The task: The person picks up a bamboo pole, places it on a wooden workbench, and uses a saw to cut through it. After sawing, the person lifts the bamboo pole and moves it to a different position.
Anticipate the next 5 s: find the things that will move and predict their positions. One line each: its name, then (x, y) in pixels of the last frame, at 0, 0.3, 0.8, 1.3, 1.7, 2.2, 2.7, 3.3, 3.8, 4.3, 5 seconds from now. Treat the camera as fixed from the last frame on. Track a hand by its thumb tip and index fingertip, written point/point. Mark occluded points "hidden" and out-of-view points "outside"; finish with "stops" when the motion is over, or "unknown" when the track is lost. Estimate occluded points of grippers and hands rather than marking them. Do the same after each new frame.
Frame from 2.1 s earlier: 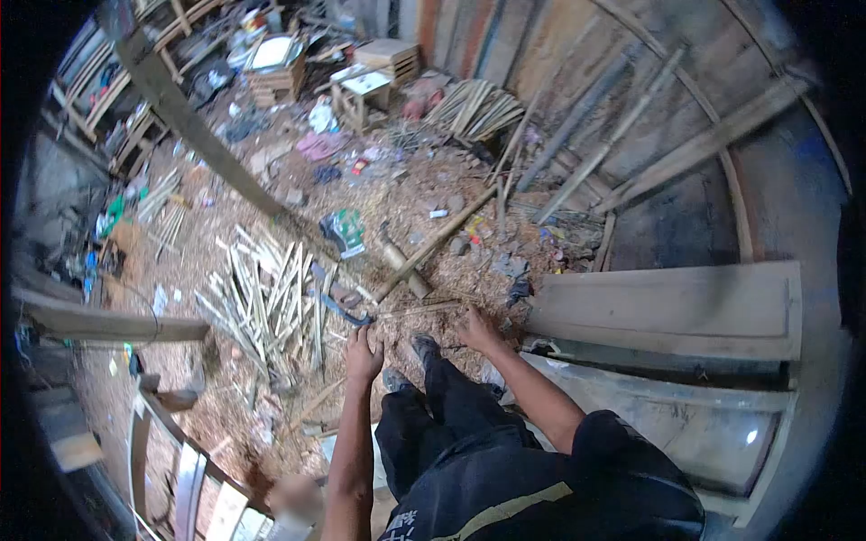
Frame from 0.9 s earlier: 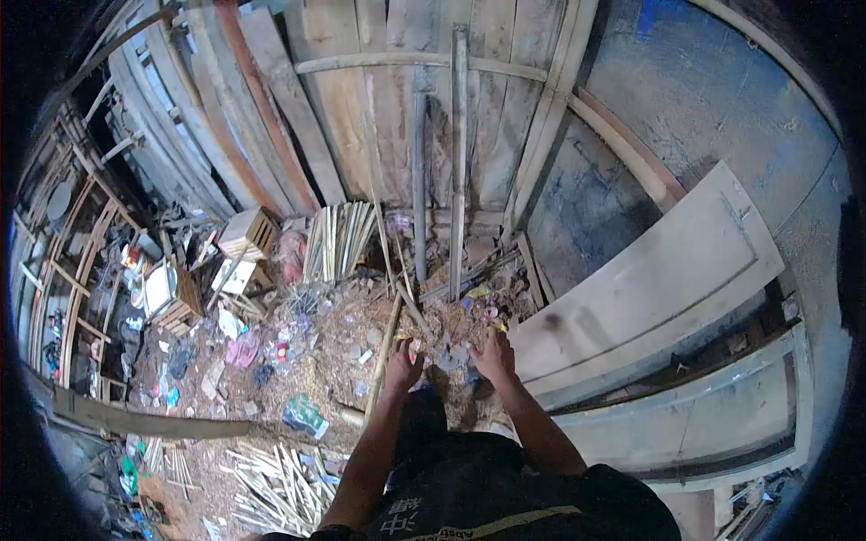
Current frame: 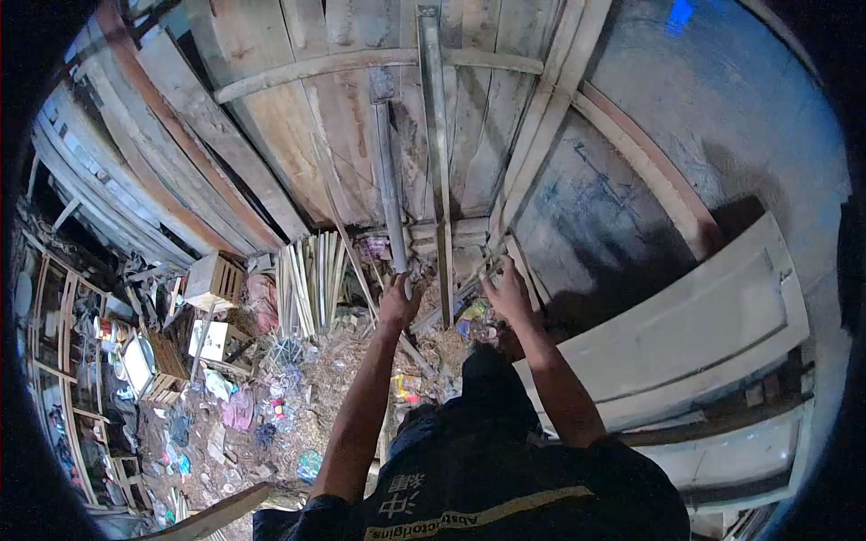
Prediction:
long thick bamboo pole: (438, 169) (438, 169) (438, 169) (419, 121) (358, 171) (283, 344) (316, 523) (364, 526) (361, 526) (388, 530) outside
left hand: (419, 289)/(406, 271) (422, 247)/(408, 237) (439, 146)/(421, 141) (413, 137)/(423, 143) (359, 192)/(373, 196) (278, 339)/(285, 335) (300, 524)/(299, 519) outside outside outside outside
right hand: (481, 276)/(501, 255) (472, 217)/(486, 199) (443, 133)/(457, 122) (436, 134)/(437, 134) (389, 186)/(384, 180) (383, 319)/(361, 302) (383, 454)/(343, 440) (376, 501)/(343, 509) (366, 507)/(340, 518) (387, 506)/(364, 526) outside

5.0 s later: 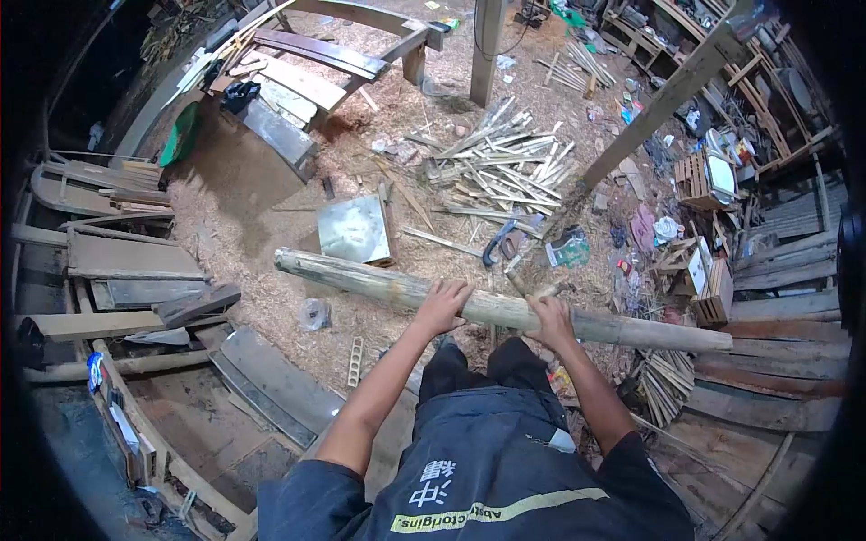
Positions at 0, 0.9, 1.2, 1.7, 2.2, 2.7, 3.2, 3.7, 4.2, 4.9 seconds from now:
long thick bamboo pole: (501, 310) (463, 237) (470, 242) (494, 250) (511, 256) (506, 239) (503, 232) stops
left hand: (462, 324)/(472, 286) (428, 234)/(429, 198) (432, 227)/(434, 192) (405, 209)/(413, 175) (454, 222)/(461, 201) (464, 213)/(469, 197) (466, 215)/(471, 198) (467, 225)/(475, 211) (459, 231)/(466, 221) (442, 245)/(444, 240)
right hand: (526, 335)/(528, 298) (492, 242)/(488, 203) (494, 241)/(493, 204) (536, 260)/(542, 229) (539, 264)/(545, 245) (524, 253)/(531, 237) (512, 243)/(518, 230) (488, 245)/(494, 231) (477, 254)/(479, 238) (476, 252)/(473, 247)

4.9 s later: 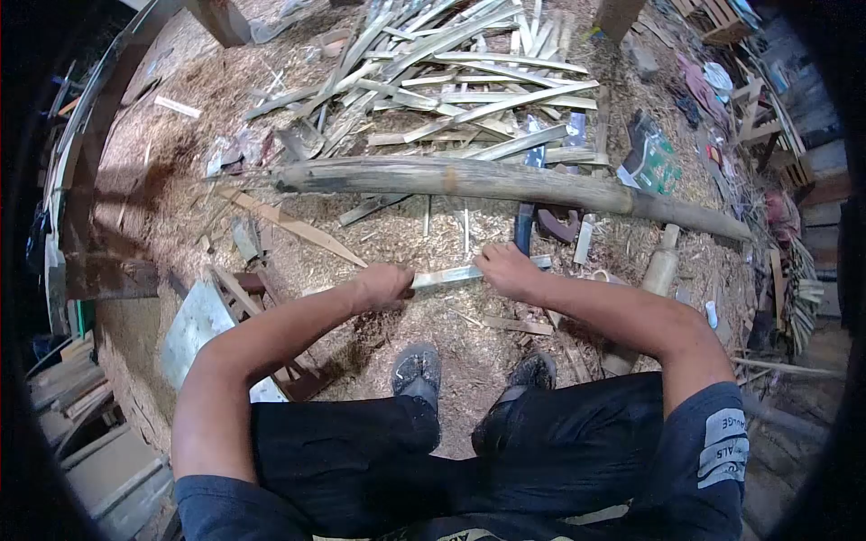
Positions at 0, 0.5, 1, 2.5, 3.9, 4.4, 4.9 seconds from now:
long thick bamboo pole: (514, 183) (514, 183) (514, 183) (514, 183) (567, 189) (543, 188) (539, 189)
flat pale bamboo strip: (436, 279) (379, 234) (409, 186) (405, 175) (420, 169) (402, 173) (401, 179)
left hand: (403, 301)/(403, 285) (392, 232)/(375, 229) (352, 190)/(351, 172) (319, 179)/(320, 164) (536, 215)/(550, 176) (472, 201)/(472, 149) (467, 198)/(469, 156)
right hand: (492, 274)/(480, 262) (468, 265)/(464, 251) (456, 204)/(453, 183) (449, 179)/(447, 163) (594, 232)/(611, 210) (550, 227)/(554, 227) (552, 222)/(550, 223)

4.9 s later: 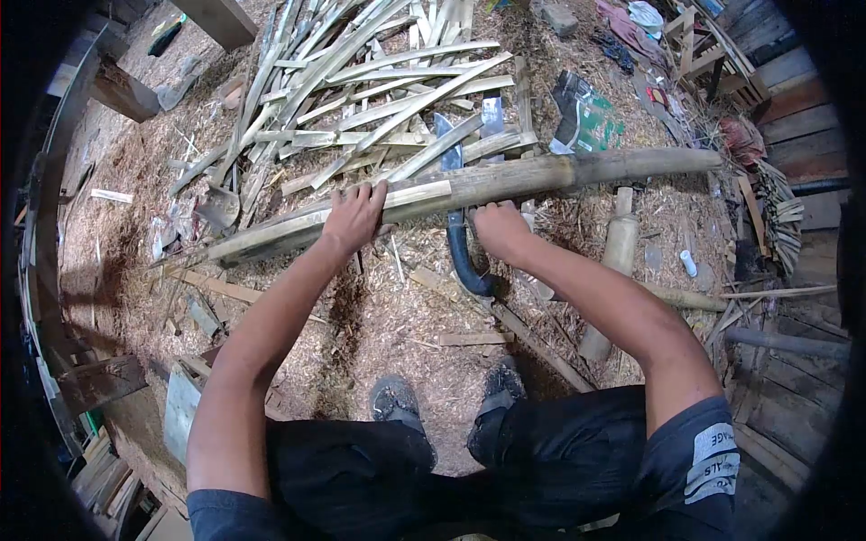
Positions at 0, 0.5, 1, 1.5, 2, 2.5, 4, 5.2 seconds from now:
long thick bamboo pole: (471, 185) (471, 181) (443, 196) (429, 197) stops
flat pale bamboo strip: (329, 215) (319, 199) (305, 221) (300, 223) (301, 222) (300, 220) (302, 220) (349, 273)
hand saw with brown wooden handle: (492, 165) (493, 204) (447, 308) (381, 227) (431, 248) (420, 259) (404, 214) (454, 220)
left hand: (389, 225)/(380, 181) (386, 223)/(371, 179) (363, 244)/(350, 196) (358, 242)/(348, 201) (353, 243)/(349, 195) (346, 235)/(348, 189) (351, 245)/(350, 195) (362, 212)/(348, 181)
right hand: (485, 226)/(485, 227) (484, 264)/(483, 241) (486, 322)/(504, 304) (454, 265)/(437, 276) (460, 290)/(452, 309) (447, 294)/(444, 310) (436, 236)/(435, 260) (433, 265)/(452, 260)

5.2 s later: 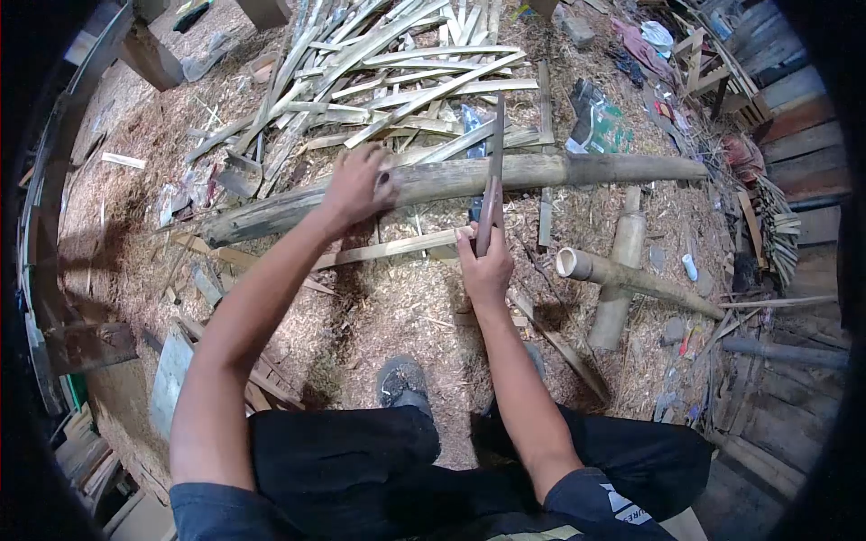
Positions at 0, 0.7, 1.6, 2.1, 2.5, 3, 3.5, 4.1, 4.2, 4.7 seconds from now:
left hand: (394, 181)/(383, 150) (370, 220)/(370, 166) unknown

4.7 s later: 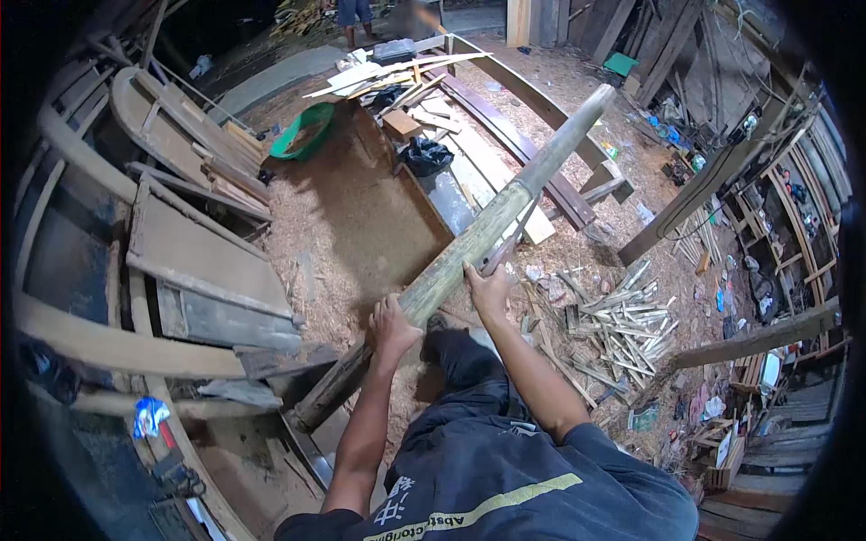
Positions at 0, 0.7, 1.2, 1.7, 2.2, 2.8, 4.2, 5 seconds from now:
long thick bamboo pole: (470, 250) (474, 136) (523, 120) (524, 150) (518, 191) (523, 220) (517, 248) (515, 262)
hand saw with brown wooden handle: (509, 243) (490, 146) (537, 145) (557, 184) (546, 223) (550, 249) (515, 266) (508, 278)
left hand: (416, 327)/(397, 298) (426, 169)/(425, 175) (500, 137)/(503, 142) (507, 181)/(519, 188) (502, 218)/(503, 230) (510, 214)/(536, 215) (506, 261)/(527, 254) (505, 277)/(526, 267)
right hand: (466, 263)/(484, 271) (464, 147)/(475, 158) (518, 141)/(521, 153) (529, 186)/(531, 198) (521, 228)/(521, 236) (529, 259)/(532, 265) (497, 259)/(490, 264) (483, 272)/(472, 277)

